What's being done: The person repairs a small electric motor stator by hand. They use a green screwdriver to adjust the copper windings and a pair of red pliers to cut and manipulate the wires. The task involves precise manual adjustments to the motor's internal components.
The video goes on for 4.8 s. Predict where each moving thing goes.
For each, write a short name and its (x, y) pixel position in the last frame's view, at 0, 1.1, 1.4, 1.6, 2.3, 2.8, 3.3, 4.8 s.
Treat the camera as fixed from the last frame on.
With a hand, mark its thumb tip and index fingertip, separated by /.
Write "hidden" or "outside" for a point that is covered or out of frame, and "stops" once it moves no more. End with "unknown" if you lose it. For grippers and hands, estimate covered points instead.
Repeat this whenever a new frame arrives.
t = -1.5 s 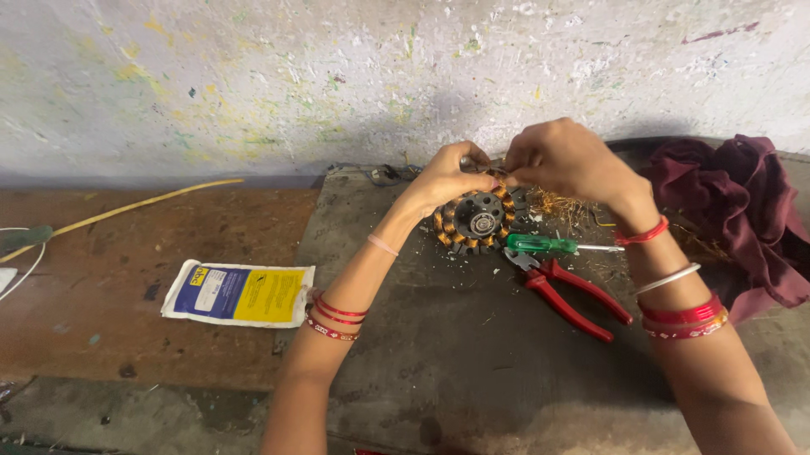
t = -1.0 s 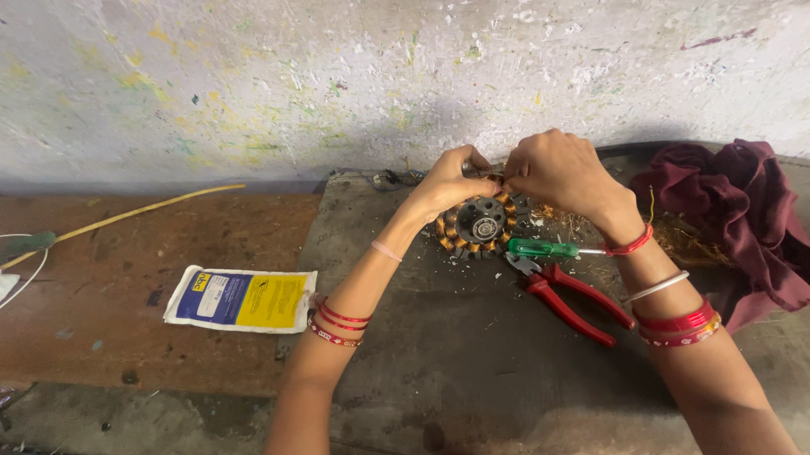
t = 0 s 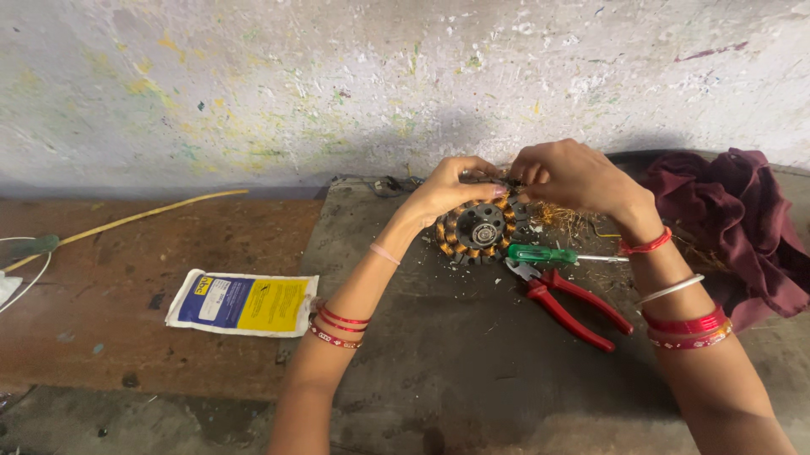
green-handled screwdriver: (566, 257) (566, 257) (529, 264) (540, 260) (573, 219) (538, 244) (538, 241) (526, 237)
left hand: (500, 191)/(500, 179) (490, 163)/(480, 177) (489, 172)/(481, 175) (498, 201)/(488, 189) (489, 200)/(485, 177) (487, 194)/(486, 179) (488, 194)/(486, 181) (496, 187)/(484, 181)
right hand: (522, 194)/(518, 178) (519, 207)/(516, 181) (531, 277)/(529, 249) (539, 265)/(539, 243) (581, 202)/(610, 205) (527, 236)/(548, 243) (530, 233)/(549, 241) (517, 226)/(536, 223)

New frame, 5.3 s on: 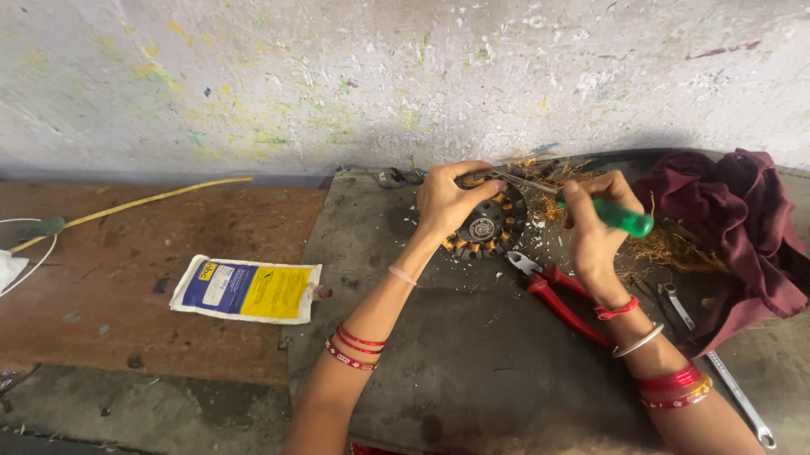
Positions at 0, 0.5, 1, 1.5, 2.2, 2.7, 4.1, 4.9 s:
green-handled screwdriver: (572, 201) (571, 176) (540, 206) (603, 177) (568, 241) stops
left hand: (501, 187)/(489, 171) (502, 188)/(489, 168) (499, 188)/(487, 170) (501, 186)/(487, 168) (502, 187)/(485, 156) (503, 188)/(487, 160) (493, 173)/(483, 164) (495, 182)/(485, 169)
right hand: (574, 181)/(580, 195) (584, 155)/(585, 176) (530, 197)/(541, 199) (612, 164)/(613, 179) (541, 172)/(545, 173) (530, 174)/(521, 177) (614, 166)/(610, 159) (505, 204)/(515, 167)

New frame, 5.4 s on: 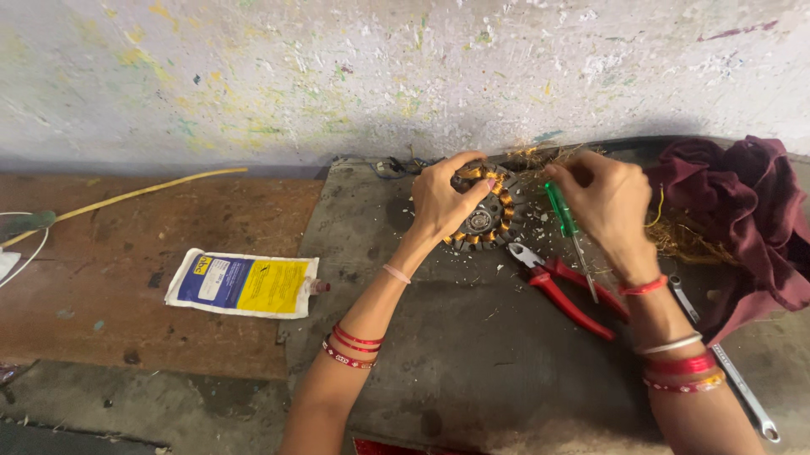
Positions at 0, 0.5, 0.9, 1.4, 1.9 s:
green-handled screwdriver: (570, 231) (570, 220) (633, 156) (556, 231) (530, 241)
right hand: (546, 172)/(565, 174) (556, 212)/(567, 215) (622, 143)/(627, 150) (545, 211)/(561, 215) (521, 227)/(530, 234)

